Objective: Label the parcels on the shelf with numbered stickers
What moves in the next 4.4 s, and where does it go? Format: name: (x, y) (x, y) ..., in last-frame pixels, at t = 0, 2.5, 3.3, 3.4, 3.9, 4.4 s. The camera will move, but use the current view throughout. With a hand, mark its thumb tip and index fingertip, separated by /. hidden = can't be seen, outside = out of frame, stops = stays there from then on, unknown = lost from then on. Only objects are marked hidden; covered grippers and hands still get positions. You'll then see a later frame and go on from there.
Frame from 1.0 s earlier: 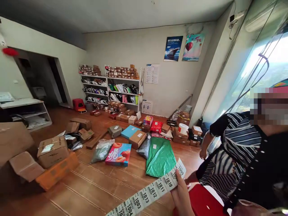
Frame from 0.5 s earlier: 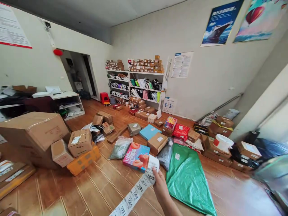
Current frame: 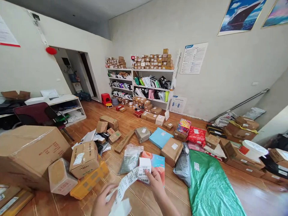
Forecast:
long strip of numbered stickers: (127, 183) (134, 97) (148, 87) (149, 87) (153, 86) (154, 84)
right hand: (147, 170)/(143, 168) (135, 96)/(135, 97) (149, 86)/(149, 87) (150, 86)/(150, 87) (154, 84)/(155, 85) (155, 83)/(155, 83)

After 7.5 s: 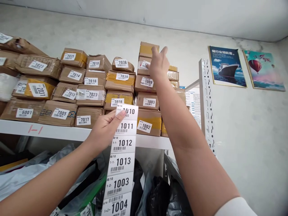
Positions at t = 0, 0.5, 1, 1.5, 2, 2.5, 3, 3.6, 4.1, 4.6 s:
long strip of numbered stickers: (122, 162) (130, 167) (143, 156) (136, 149) (133, 150) (132, 161) outside (165, 209) (171, 196) (177, 188)
sticker 1010: (128, 112) (139, 110) (140, 99) (148, 48) (146, 50) (150, 49) stops
sticker 1011: hidden hidden hidden (139, 119) (138, 122) (136, 120) (165, 161) (181, 131) (188, 133) (188, 133)
sticker 1012: hidden hidden hidden hidden hidden hidden (160, 176) (167, 156) (173, 150) (172, 126)
sticker 1013: hidden hidden hidden hidden hidden hidden hidden (169, 173) (174, 164) (175, 153)
left hand: (128, 113)/(129, 122) (138, 111)/(135, 115) (142, 104)/(137, 113) (137, 126)/(131, 132) (135, 128)/(129, 134) (133, 126)/(127, 134) (162, 157)/(155, 168) (166, 159)/(166, 169) (172, 149)/(171, 150) (180, 134)/(173, 133)
right hand: (153, 66)/(151, 55) (137, 115)/(134, 111) (148, 96)/(144, 98) (154, 45)/(152, 44) (151, 49)/(149, 38) (138, 91)/(137, 83) (166, 156)/(165, 154) (184, 129)/(184, 126) (177, 150)/(175, 145) (178, 124)/(176, 124)

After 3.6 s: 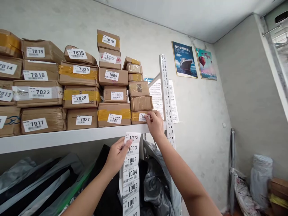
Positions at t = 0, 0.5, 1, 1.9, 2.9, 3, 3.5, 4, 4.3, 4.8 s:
long strip of numbered stickers: (131, 174) (135, 165) (140, 158) (139, 161) (137, 161) (136, 161) (144, 158) (136, 156) (136, 158) (138, 149)
sticker 1012: (133, 138) (137, 133) (135, 114) (143, 100) stops
sticker 1013: (132, 149) (137, 142) (136, 134) (136, 119) (140, 115) (140, 114) (140, 89) stops
sticker 1003: hidden hidden hidden hidden (139, 128) (139, 127) (140, 117) (133, 113) (134, 114) (135, 88)
left hand: (132, 140)/(133, 148) (137, 132)/(138, 133) (141, 119)/(139, 120) (136, 119)/(136, 129) (139, 114)/(138, 119) (138, 113)/(136, 121) (139, 118)/(127, 126) (131, 115)/(127, 124) (132, 112)/(131, 110) (137, 110)/(135, 109)
right hand: (148, 115)/(148, 113) (141, 132)/(139, 128) (139, 111)/(138, 111) (146, 103)/(143, 99) (140, 116)/(138, 111) (140, 116)/(139, 112) (143, 87)/(142, 87) (139, 94)/(140, 89) (134, 112)/(134, 110) (138, 85)/(137, 85)

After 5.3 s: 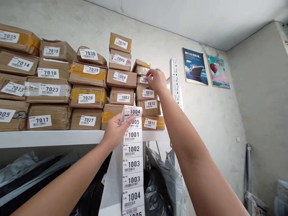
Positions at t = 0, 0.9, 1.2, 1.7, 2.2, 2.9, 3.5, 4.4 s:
long strip of numbered stickers: (133, 162) (125, 157) (121, 159) (121, 161) (121, 162) (124, 159) (125, 157) (119, 156)
sticker 1004: (133, 112) (131, 111) (126, 112) (126, 114) (126, 113) (131, 106) (142, 73) (142, 73)
sticker 1005: hidden hidden hidden hidden hidden (130, 118) (128, 114) (123, 115)
left hand: (134, 118)/(133, 115) (131, 116)/(131, 113) (126, 118)/(126, 115) (126, 120)/(125, 117) (127, 118)/(126, 116) (133, 108)/(131, 108) (126, 115)/(122, 122) (121, 116)/(117, 123)
right hand: (148, 78)/(147, 77) (139, 71)/(149, 64) (138, 74)/(151, 68) (143, 78)/(153, 71) (140, 73)/(150, 68) (132, 107)/(133, 103) (147, 69)/(145, 69) (146, 70)/(145, 69)

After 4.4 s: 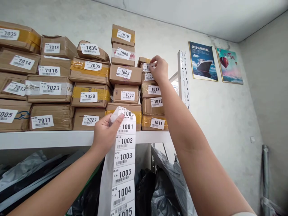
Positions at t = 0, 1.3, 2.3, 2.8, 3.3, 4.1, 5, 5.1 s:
long strip of numbered stickers: (124, 162) (131, 156) (135, 122) (145, 120) (148, 211) hidden outside hidden
small flat box with yellow tape: (144, 61) (144, 61) (151, 62) (162, 50) (159, 110) (158, 157) (156, 174) (154, 175)
sticker 1005: (127, 114) (135, 102) (180, 71) (185, 78) (192, 150) outside (197, 198) (208, 194)
left hand: (125, 116)/(121, 124) (135, 104)/(133, 104) (143, 65)/(143, 62) (165, 48)/(157, 34) (149, 133)/(158, 125) (147, 212)/(164, 209) (144, 194)/(154, 183) (141, 196)/(152, 184)
right hand: (151, 64)/(150, 62) (133, 104)/(136, 98) (186, 72)/(184, 70) (190, 78)/(188, 77) (200, 147)/(207, 144) outside outside outside

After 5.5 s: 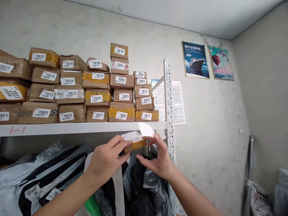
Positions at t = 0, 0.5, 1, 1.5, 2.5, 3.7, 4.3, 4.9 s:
long strip of numbered stickers: (117, 187) (112, 184) (108, 180) (112, 169) (115, 153) (124, 151) (130, 154) (133, 151)
small flat box with yellow tape: (134, 141) (130, 139) (128, 137) (147, 118) (140, 67) (137, 72) stops
sticker 1005: (146, 130) (142, 127) (138, 128) (182, 114) (145, 50) (156, 128) hidden hidden
left hand: (125, 148)/(132, 143) (121, 146)/(127, 141) (120, 144)/(126, 139) (114, 161)/(117, 165) (106, 150)/(118, 146) (129, 136)/(130, 134) (135, 134)/(136, 132) (140, 124)/(140, 122)
right hand: (141, 155)/(155, 137) (142, 147)/(149, 133) (139, 145)/(144, 133) (158, 129)/(182, 120) (141, 67)/(148, 52) (156, 126)/(159, 128) (149, 120)/(155, 115) (151, 115)/(152, 114)

